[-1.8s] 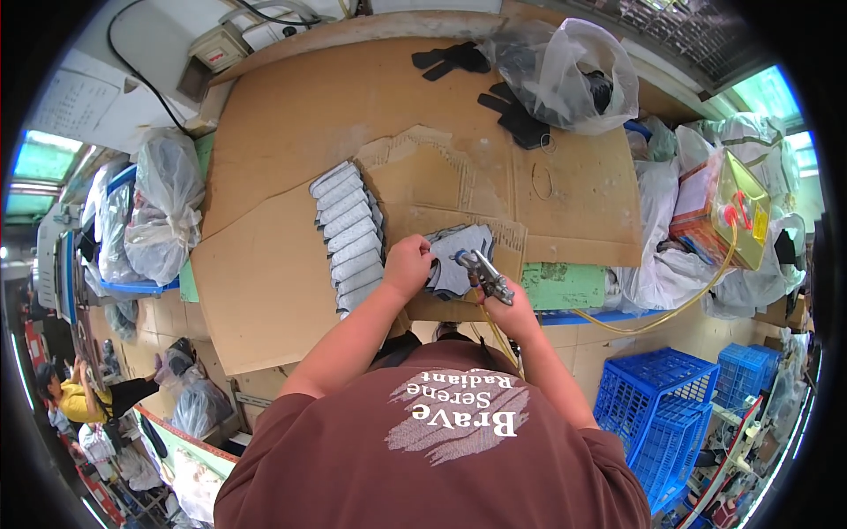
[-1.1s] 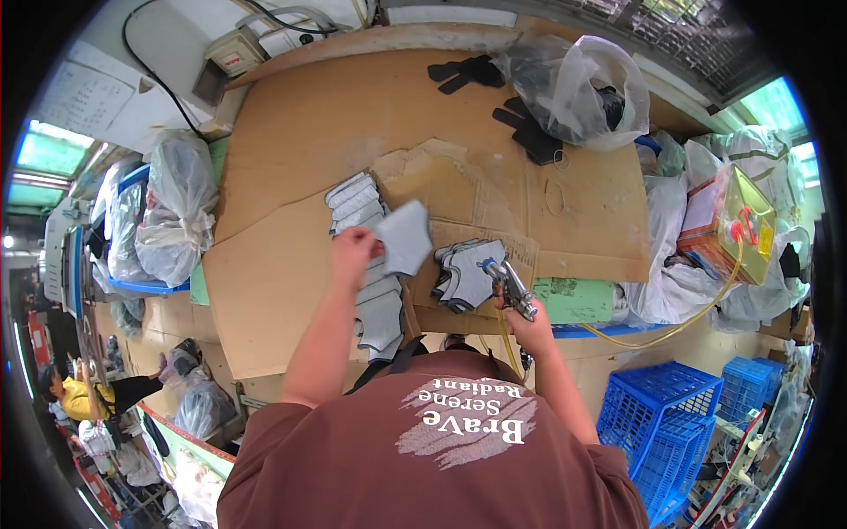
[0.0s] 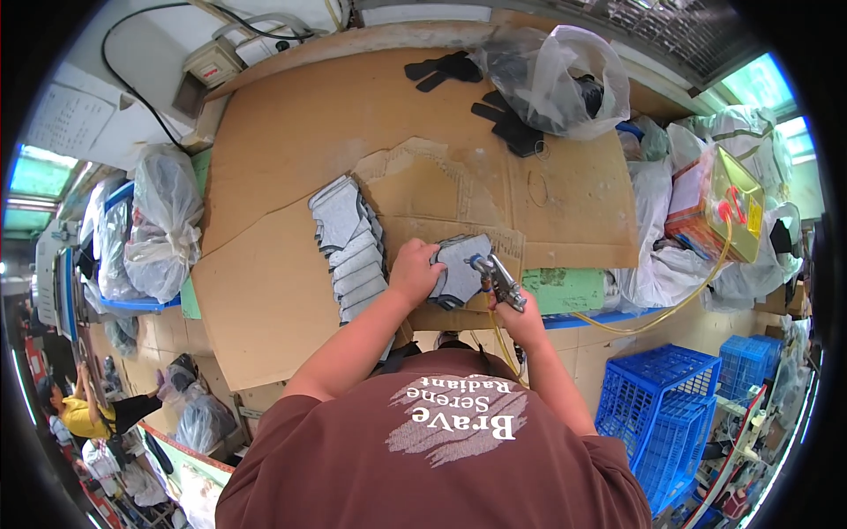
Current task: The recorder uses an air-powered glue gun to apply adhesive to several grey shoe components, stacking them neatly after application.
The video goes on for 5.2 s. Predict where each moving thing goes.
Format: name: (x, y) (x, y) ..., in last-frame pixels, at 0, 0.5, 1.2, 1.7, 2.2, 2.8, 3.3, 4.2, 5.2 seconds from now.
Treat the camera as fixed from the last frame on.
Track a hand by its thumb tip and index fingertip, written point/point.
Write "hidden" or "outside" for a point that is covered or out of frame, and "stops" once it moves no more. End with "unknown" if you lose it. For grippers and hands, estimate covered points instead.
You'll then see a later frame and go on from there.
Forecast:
metal glue spray gun: (502, 280) (509, 280) (489, 286) (495, 284) (513, 280) (487, 290) (494, 285) (499, 287) (491, 284)
grey fabric shoe piece: (459, 268) (461, 269) (344, 226) stops
grey fabric shoe piece: hidden hidden (457, 269) (457, 269) (457, 269) (456, 271) (457, 271) (358, 240) (343, 232)
left hand: (442, 269)/(437, 251) (441, 266)/(442, 251) (336, 231)/(325, 218) (440, 267)/(441, 247) (439, 262)/(441, 252) (429, 259)/(432, 251) (427, 259)/(431, 253) (327, 236)/(331, 230) (432, 267)/(433, 254)

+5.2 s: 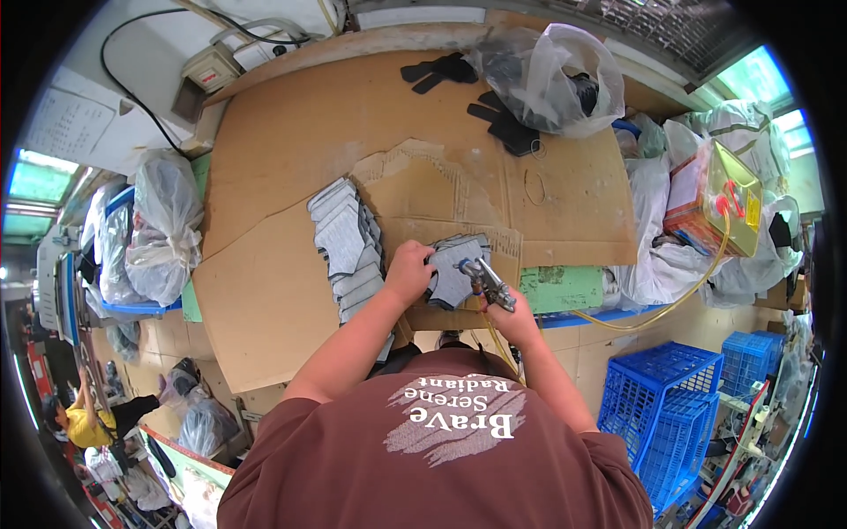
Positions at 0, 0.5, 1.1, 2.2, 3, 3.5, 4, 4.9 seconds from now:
metal glue spray gun: (490, 283) (505, 282) (496, 286) (507, 281) (488, 290) (492, 288) (516, 291) (480, 279)
grey fabric shoe piece: (454, 272) (449, 271) (340, 245) (340, 245) (340, 245) (340, 245) (340, 245) hidden
grey fabric shoe piece: hidden hidden (453, 274) (455, 273) (352, 269) (344, 271) (344, 271) hidden
grey fabric shoe piece: hidden hidden hidden hidden (451, 273) (451, 273) (456, 273) (339, 275)
left hand: (431, 268)/(431, 255) (421, 260)/(423, 251) (315, 252)/(312, 246) (429, 266)/(426, 257) (352, 267)/(351, 259) (435, 262)/(433, 250) (434, 261)/(434, 253) (399, 271)/(399, 254)
right hand: (486, 305)/(482, 297) (501, 306)/(495, 296) (492, 310)/(486, 300) (505, 306)/(498, 297) (489, 312)/(478, 300) (491, 311)/(483, 300) (509, 313)/(505, 307) (480, 303)/(476, 296)

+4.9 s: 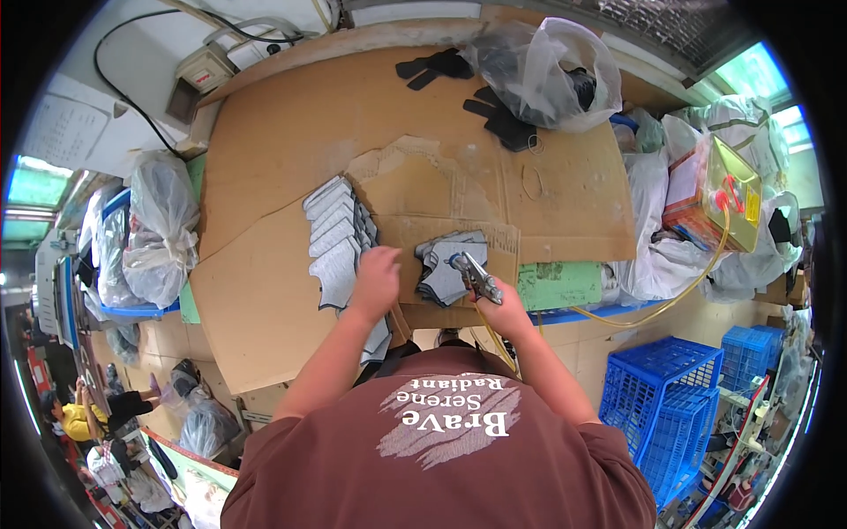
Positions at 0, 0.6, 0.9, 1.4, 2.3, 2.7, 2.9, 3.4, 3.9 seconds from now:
metal glue spray gun: (478, 276) (479, 274) (491, 275) (508, 281) (476, 282) (474, 282) (478, 281) (505, 282) (499, 288)
grey fabric shoe piece: (447, 271) (447, 271) (447, 271) (454, 270) (338, 284) stops
left hand: (396, 268)/(396, 252) (432, 268)/(434, 244) (432, 267)/(434, 244) (434, 261)/(434, 245) (418, 264)/(418, 249) (431, 263)/(430, 250) (431, 263)/(430, 251) (431, 261)/(429, 251) (416, 259)/(412, 261)
right hand: (478, 300)/(474, 293) (473, 296)/(472, 289) (484, 298)/(483, 291) (502, 302)/(498, 293) (476, 304)/(472, 299) (471, 304)/(471, 297) (473, 303)/(472, 296) (501, 306)/(496, 297) (497, 311)/(490, 301)

